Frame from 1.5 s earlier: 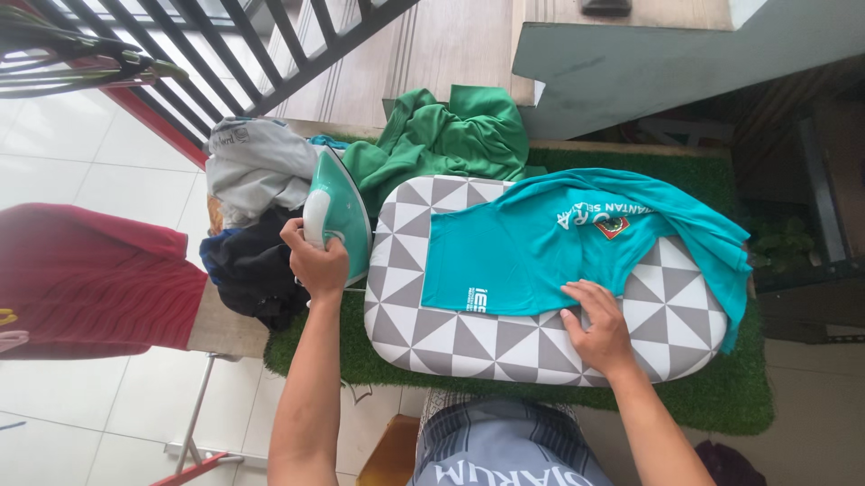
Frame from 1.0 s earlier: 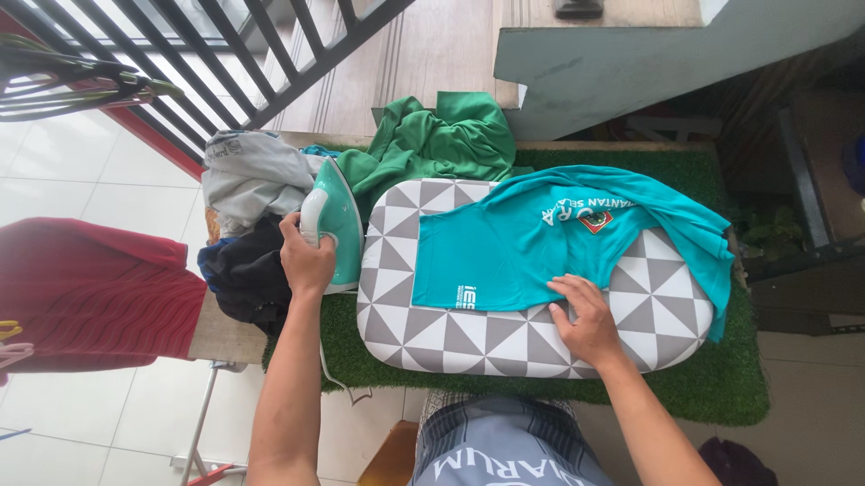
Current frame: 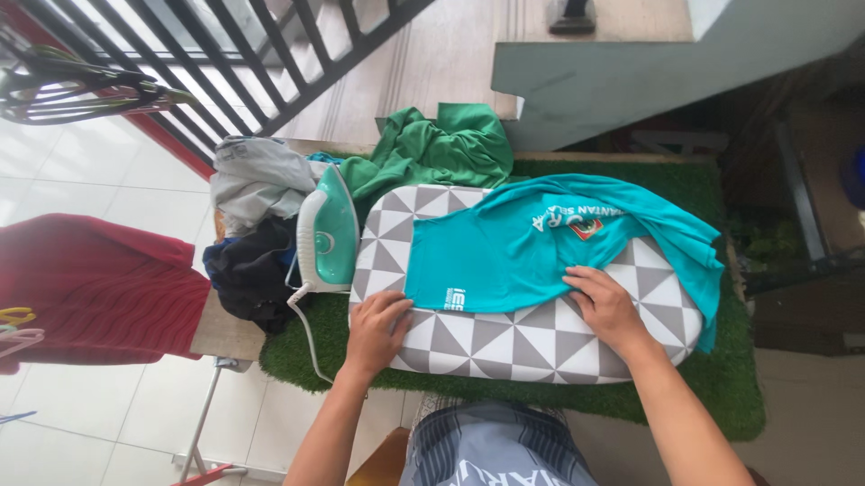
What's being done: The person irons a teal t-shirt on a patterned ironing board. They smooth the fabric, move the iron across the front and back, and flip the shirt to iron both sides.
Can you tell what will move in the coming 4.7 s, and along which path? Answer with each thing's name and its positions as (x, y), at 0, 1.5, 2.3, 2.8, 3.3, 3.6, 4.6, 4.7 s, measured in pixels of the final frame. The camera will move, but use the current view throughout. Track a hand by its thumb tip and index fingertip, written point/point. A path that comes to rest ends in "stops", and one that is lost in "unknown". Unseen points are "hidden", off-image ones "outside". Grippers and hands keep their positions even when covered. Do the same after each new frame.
teal and white clothes iron: (328, 235) (328, 235) (328, 235) (321, 214) (478, 272) (483, 246) (451, 279) (448, 276)
left hand: (407, 317)/(410, 303) (443, 294)/(443, 270) (367, 257)/(330, 225) (326, 235)/(310, 227) (491, 261)/(481, 265) (505, 231)/(490, 237) (466, 261)/(450, 267) (463, 252)/(448, 258)
right hand: (572, 295)/(566, 280) (516, 275)/(515, 248) (524, 310)/(518, 295) (517, 247)/(506, 219) (507, 221)/(500, 196) stops

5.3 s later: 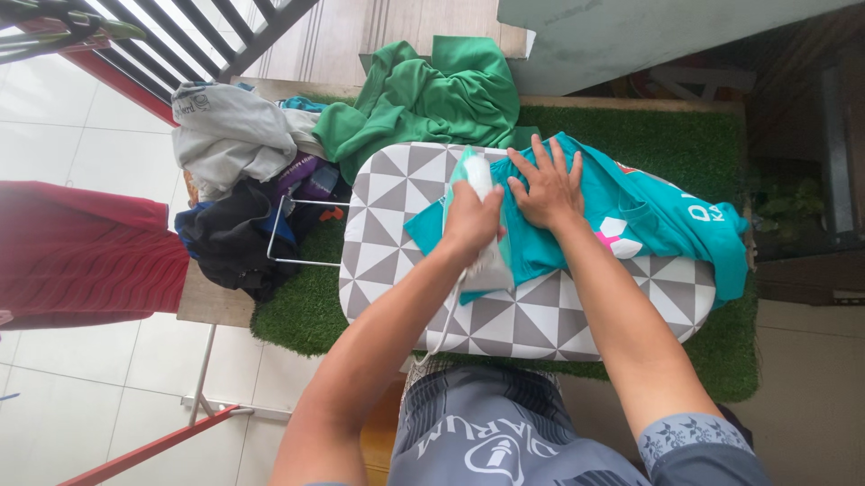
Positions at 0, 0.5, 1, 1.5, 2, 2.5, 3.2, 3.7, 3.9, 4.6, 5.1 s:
teal and white clothes iron: (477, 219) (480, 205) (404, 253) (255, 207) (298, 198) (301, 200) (291, 205) stops
teal printed t-shirt: (576, 209) (576, 209) (576, 209) (556, 210) (559, 215) (552, 240) (549, 315) (401, 458) (437, 470) (494, 195) (500, 190)
left hand: (502, 184)/(481, 194) (503, 171)/(481, 179) (415, 235)/(405, 236) (278, 239)/(263, 216) (301, 220)/(290, 216) (314, 236)/(259, 204) (393, 305)/(387, 282) (231, 434)/(194, 429) (263, 378)/(231, 368) (411, 202)/(395, 174) (460, 291)/(423, 280)
right hand: (510, 183)/(510, 151) (514, 182)/(510, 154) (514, 179)/(512, 152) (604, 197)/(612, 162) (664, 235)/(671, 227) (703, 267)/(700, 270) (645, 387)/(645, 357) (635, 438)/(630, 421) (677, 391)/(675, 374) (614, 245)/(632, 216) (564, 299)/(592, 264)

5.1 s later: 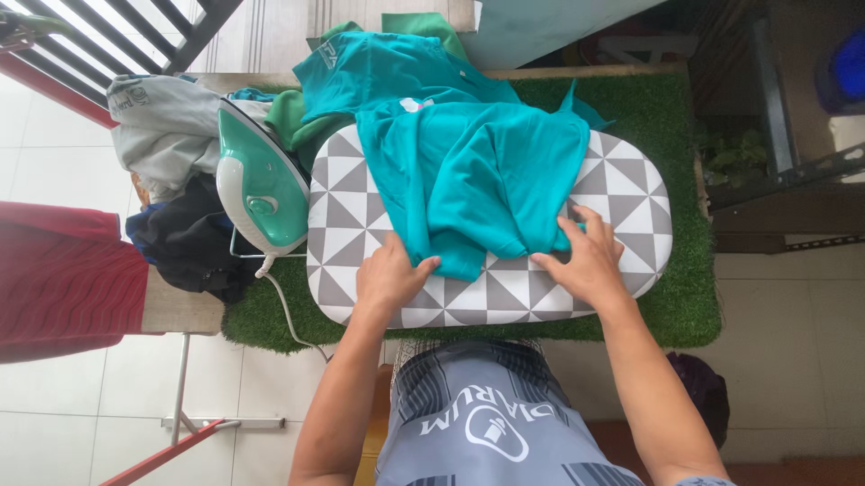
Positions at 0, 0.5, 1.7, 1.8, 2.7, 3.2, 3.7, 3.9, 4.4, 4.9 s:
teal printed t-shirt: (466, 155) (465, 162) (478, 34) (477, 16) (474, 162) (476, 169) (473, 161) stops
left hand: (436, 258)/(398, 252) (348, 226)/(350, 219) outside outside (337, 240)/(336, 240) (339, 265)/(324, 261) (370, 234)/(347, 204) (396, 221)/(378, 186) (398, 180)/(375, 148) (404, 184)/(385, 148)
right hand: (537, 257)/(561, 220) (607, 236)/(603, 226) (682, 6)/outside outside (624, 252)/(631, 243) (625, 275)/(638, 270) (619, 196)/(628, 180) (555, 165)/(567, 137) (533, 144)/(554, 116) (543, 156)/(555, 127)

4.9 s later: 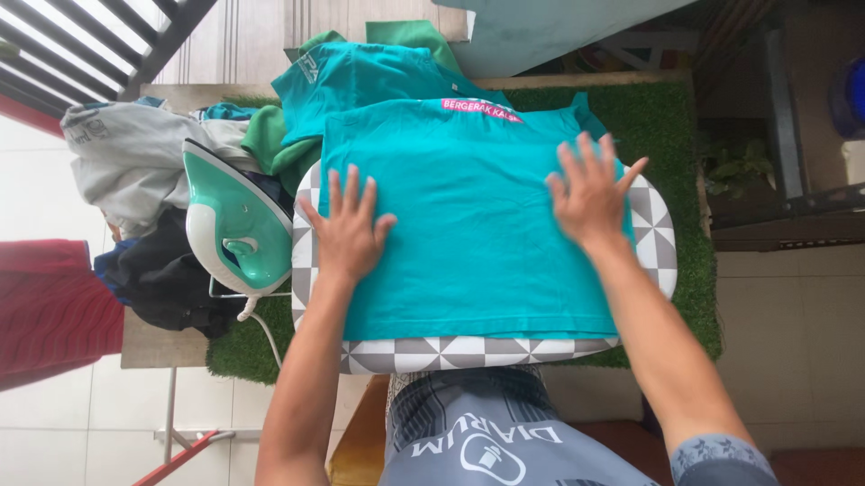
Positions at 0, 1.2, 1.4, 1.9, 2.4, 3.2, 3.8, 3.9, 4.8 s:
teal and white clothes iron: (236, 224) (226, 225) (327, 271) (359, 270) (361, 275) (379, 244) (394, 260) (401, 270) (436, 255)
left hand: (397, 219)/(376, 181) (232, 255)/(214, 241) (313, 263)/(292, 236) (361, 236)/(340, 195) (360, 243)/(336, 203) (378, 213)/(356, 173) (399, 227)/(375, 183) (400, 246)/(380, 205) (439, 233)/(418, 191)
right hand: (543, 185)/(555, 154) (600, 308)/(629, 276) (586, 289)/(610, 259) (581, 282)/(598, 252) (588, 284)/(602, 257) (626, 253)/(642, 235) (620, 245)/(635, 242) (622, 245)/(633, 245) (632, 262)/(642, 245)

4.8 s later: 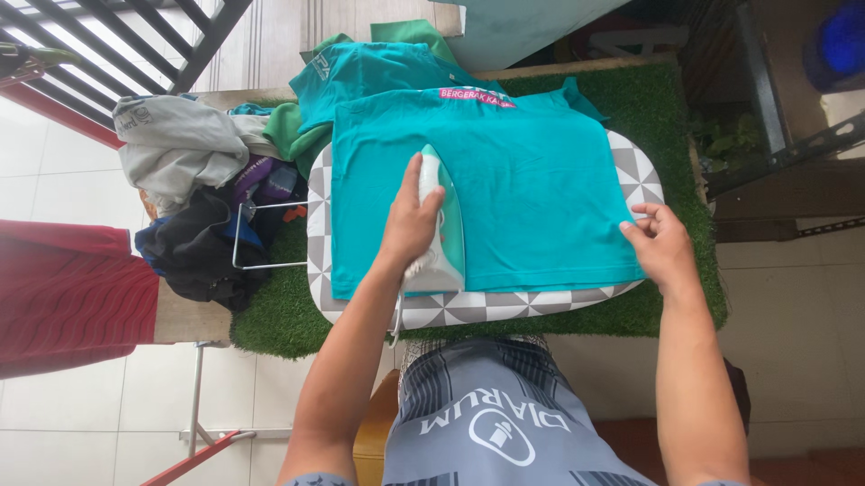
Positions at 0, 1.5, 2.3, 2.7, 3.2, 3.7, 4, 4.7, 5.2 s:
teal and white clothes iron: (435, 223) (483, 230) (501, 195) (501, 234) (505, 228) (506, 226) (503, 190) (515, 224) (522, 228)
left hand: (436, 198)/(417, 164) (499, 197)/(478, 156) (512, 168)/(492, 131) (513, 210)/(494, 169) (516, 206)/(501, 166) (520, 201)/(504, 158) (513, 166)/(491, 131) (532, 197)/(516, 155) (540, 207)/(523, 168)
right hand: (625, 227)/(635, 211) (617, 200)/(612, 172) (615, 195)/(617, 165) (598, 136)/(611, 117) (615, 122)/(623, 113) (606, 130)/(616, 116) (607, 142)/(615, 129) (614, 198)/(607, 193) (596, 157)/(604, 168)

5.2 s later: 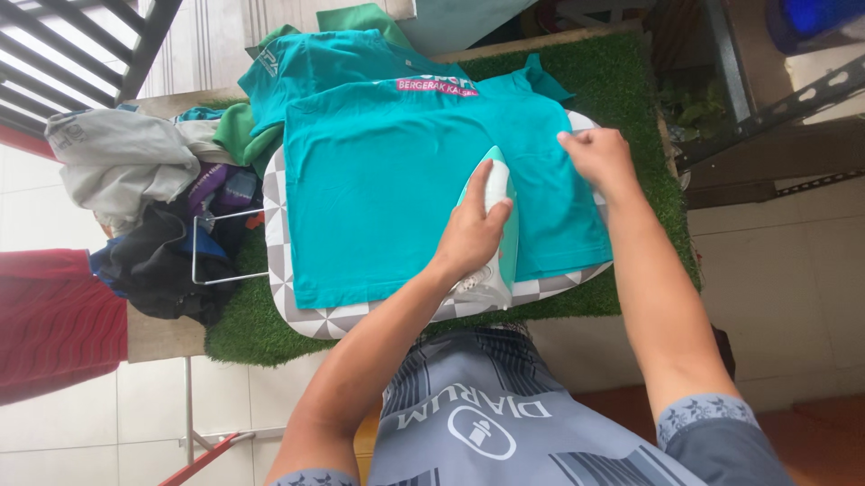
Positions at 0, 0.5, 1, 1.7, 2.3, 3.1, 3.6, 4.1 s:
teal and white clothes iron: (488, 227) (496, 204) (503, 211) (518, 209) (532, 237) (567, 207) (577, 218) (512, 257)
left hand: (504, 205)/(484, 163) (517, 177)/(494, 135) (526, 183)/(507, 138) (544, 183)/(525, 136) (565, 213)/(543, 164) (605, 184)/(576, 139) (621, 191)/(583, 145) (540, 239)/(517, 185)
right hand: (563, 141)/(573, 151) (568, 127)/(567, 127) (571, 157)/(574, 152) (570, 193)/(578, 177) (577, 184)/(584, 184) (606, 242)/(601, 221) (615, 242)/(614, 227) (619, 244)/(628, 232)

